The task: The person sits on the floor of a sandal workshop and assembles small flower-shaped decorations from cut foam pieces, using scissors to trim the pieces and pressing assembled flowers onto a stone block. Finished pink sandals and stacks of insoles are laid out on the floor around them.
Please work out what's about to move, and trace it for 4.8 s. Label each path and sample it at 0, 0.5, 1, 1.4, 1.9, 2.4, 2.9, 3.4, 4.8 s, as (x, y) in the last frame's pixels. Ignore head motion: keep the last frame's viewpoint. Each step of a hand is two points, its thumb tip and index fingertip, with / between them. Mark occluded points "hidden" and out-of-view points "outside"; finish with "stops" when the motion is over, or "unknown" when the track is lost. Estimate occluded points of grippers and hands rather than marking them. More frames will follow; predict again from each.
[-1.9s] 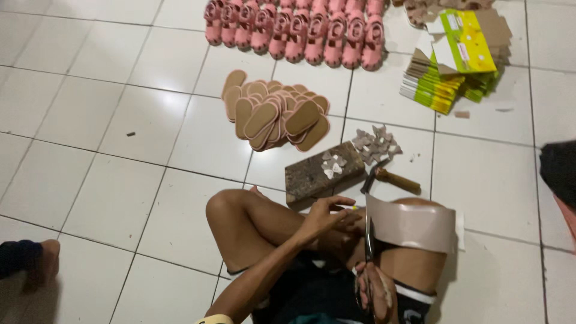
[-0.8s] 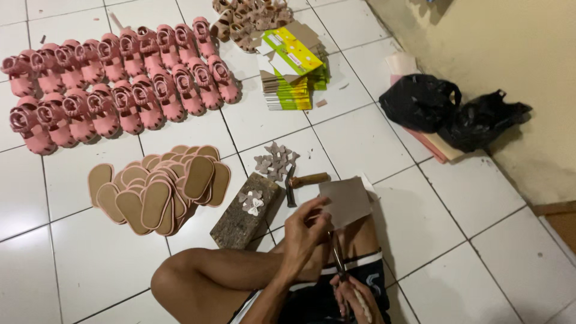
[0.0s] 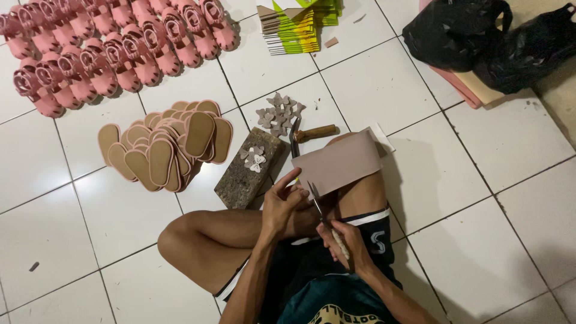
large metal scissors: (327, 224) (325, 223) (326, 225) (325, 224) (324, 224) (322, 219) (318, 212) (318, 208) (352, 208)
left hand: (303, 193)/(299, 171) (304, 193)/(299, 170) (305, 196)/(299, 171) (305, 195)/(300, 171) (307, 197)/(298, 167) (306, 197)/(292, 164) (307, 197)/(292, 163) (308, 198)/(293, 163) (319, 231)/(311, 207)
right hand: (318, 226)/(325, 240) (319, 226)/(325, 239) (318, 226)/(321, 237) (320, 227)/(329, 242) (317, 224)/(324, 239) (315, 221)/(325, 238) (311, 216)/(320, 232) (310, 209)/(319, 226) (325, 213)/(321, 204)

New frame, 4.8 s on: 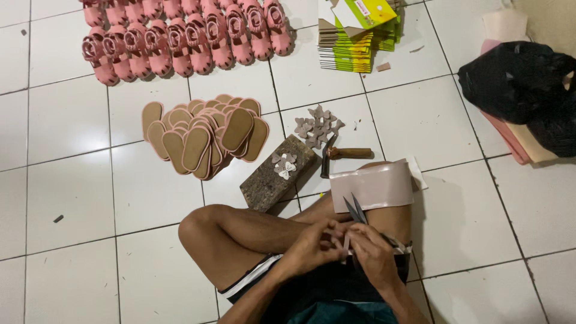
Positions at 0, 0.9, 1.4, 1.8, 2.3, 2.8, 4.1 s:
thin white-backed strip: (347, 241) (357, 189) (348, 192) (347, 194) (346, 194) (347, 197) (337, 198)
small flower-shaped cutout: (287, 170) (309, 174) (327, 190) (328, 191) (326, 190) (325, 192) (318, 192)
left hand: (343, 254)/(339, 228) (309, 184)/(309, 179) (324, 198)/(322, 192) (324, 198)/(323, 195) (325, 201)/(322, 197) (320, 200)/(323, 198) (316, 194)/(313, 187)
right hand: (351, 238)/(349, 228) (346, 187)/(346, 183) (336, 193)/(337, 187) (335, 194)/(337, 191) (333, 193)/(338, 191) (332, 198)/(338, 194) (326, 197)/(335, 191)

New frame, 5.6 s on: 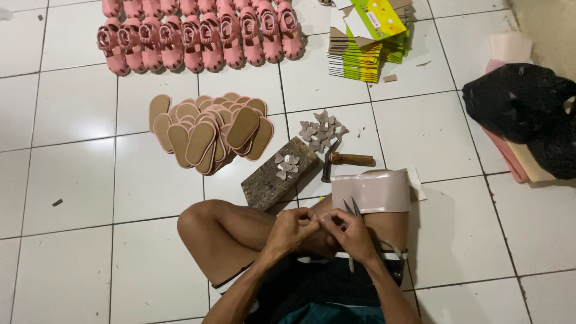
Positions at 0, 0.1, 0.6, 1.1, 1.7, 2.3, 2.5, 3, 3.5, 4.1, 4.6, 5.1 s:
thin white-backed strip: (324, 223) (328, 233) (338, 208) (342, 193) (347, 195) (352, 194) (357, 195) (360, 192) (361, 190) (353, 197) (347, 196) (348, 197)
small flower-shaped cutout: hidden hidden (280, 172) (323, 193) (334, 192) (343, 191) (348, 190) (352, 188) (350, 189) (341, 196) (335, 195) (335, 197)
left hand: (318, 222)/(313, 221) (318, 224)/(315, 222) (286, 171)/(282, 168) (317, 196)/(317, 192) (329, 199)/(329, 195) (339, 199)/(337, 193) (344, 199)/(342, 192) (348, 196)/(346, 190) (341, 193)/(345, 190) (334, 198)/(337, 197) (332, 198)/(331, 198) (333, 204)/(333, 196)
right hand: (323, 223)/(320, 219) (327, 225)/(324, 222) (343, 209)/(341, 206) (340, 193)/(342, 189) (344, 197)/(347, 193) (349, 194)/(354, 192) (354, 193)/(359, 191) (359, 192)/(365, 189) (356, 190)/(361, 188) (346, 198)/(353, 193) stops

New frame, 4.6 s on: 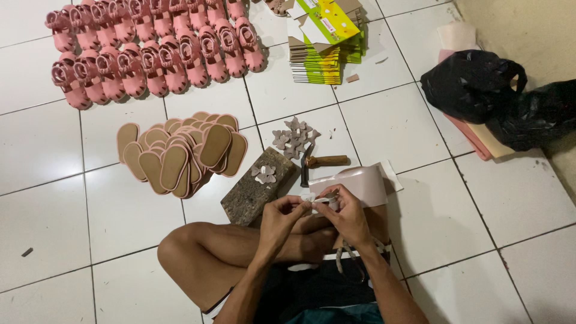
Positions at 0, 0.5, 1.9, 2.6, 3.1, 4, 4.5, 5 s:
thin white-backed strip: (321, 200) (323, 201) (307, 198) (299, 206) (299, 201) hidden hidden hidden
small flower-shaped cutout: (310, 201) (310, 203) (296, 202) (295, 205) (296, 203) (299, 211) (276, 216) (257, 200)
left hand: (307, 204)/(307, 204) (308, 210)/(308, 202) (296, 207)/(295, 204) (289, 199)/(279, 194) (293, 202)/(280, 187) (297, 215)/(295, 213) (270, 216)/(272, 217) (248, 206)/(252, 203)
right hand: (317, 206)/(321, 197) (317, 204)/(323, 198) (306, 203)/(309, 197) (300, 207)/(302, 199) (302, 208)/(304, 199) (305, 210)/(302, 208) (282, 211)/(281, 211) (260, 199)/(259, 199)

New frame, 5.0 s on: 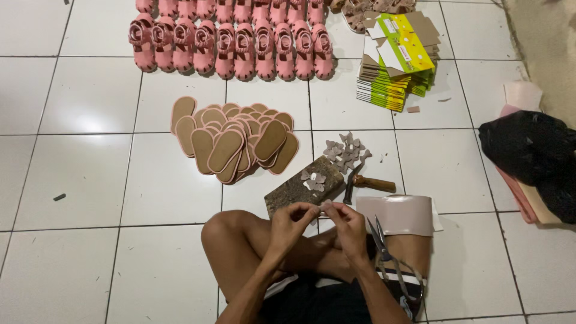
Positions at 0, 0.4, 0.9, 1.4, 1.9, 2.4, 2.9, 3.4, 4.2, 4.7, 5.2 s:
large metal scissors: (385, 252) (385, 252) (393, 269) (381, 286) (383, 277) (388, 276) (393, 278) (398, 277) (413, 273) (423, 267) (431, 261)
glossy taupe sheet: (394, 215) (394, 215) (397, 218) (400, 223) (401, 223) (403, 223) (403, 223) (406, 223) (412, 224) (416, 225) (420, 226)
small flower-shaped cutout: (324, 208) (319, 186) hidden hidden hidden hidden hidden hidden hidden hidden hidden
left hand: (316, 212)/(317, 210) (325, 192)/(321, 184) (377, 220)/(372, 214) (379, 240)/(378, 221) (383, 245)/(378, 224) (382, 244)/(378, 224) (379, 244)/(375, 223) (379, 244)/(377, 225) (385, 243)/(381, 217) (388, 244)/(382, 213) (391, 245)/(383, 213)
right hand: (328, 207)/(323, 207) (386, 200)/(387, 189) (409, 296)/(424, 273) (393, 296)/(386, 304) (388, 280)/(386, 297) (389, 278)/(392, 299) (391, 280)/(385, 295) (386, 279)/(392, 302) (390, 271)/(385, 289) (390, 264)/(384, 280) (391, 256)/(382, 271)

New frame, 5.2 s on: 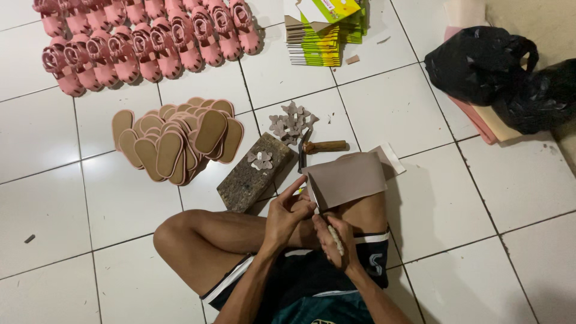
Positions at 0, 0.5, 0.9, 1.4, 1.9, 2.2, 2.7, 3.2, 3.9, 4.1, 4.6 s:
large metal scissors: (321, 214) (314, 215) (305, 212) (313, 216) (326, 233) stops
thin white-backed strip: hidden hidden hidden (319, 230) (345, 221) (341, 216) (323, 189) (321, 194) stops
small flower-shaped cutout: (258, 163) (258, 163) (258, 163) (258, 163) (259, 159) (255, 161) (299, 185) (301, 187) (306, 189) (302, 190) (300, 190)
left hand: (314, 206)/(305, 176) (312, 210)/(303, 177) (306, 210)/(300, 179) (319, 242)/(314, 218) (259, 160)/(252, 157) (254, 165)/(249, 167) (289, 197)/(289, 191) (295, 198)/(294, 192) (296, 199)/(299, 195) (293, 197)/(297, 195) (297, 201)/(296, 195)
right hand: (316, 216)/(317, 232) (314, 213)/(317, 230) (311, 212)/(314, 228) (336, 238)/(336, 215) (336, 222)/(334, 214) (331, 217)/(331, 212) (309, 189)/(311, 182) (307, 193)/(311, 188) stops

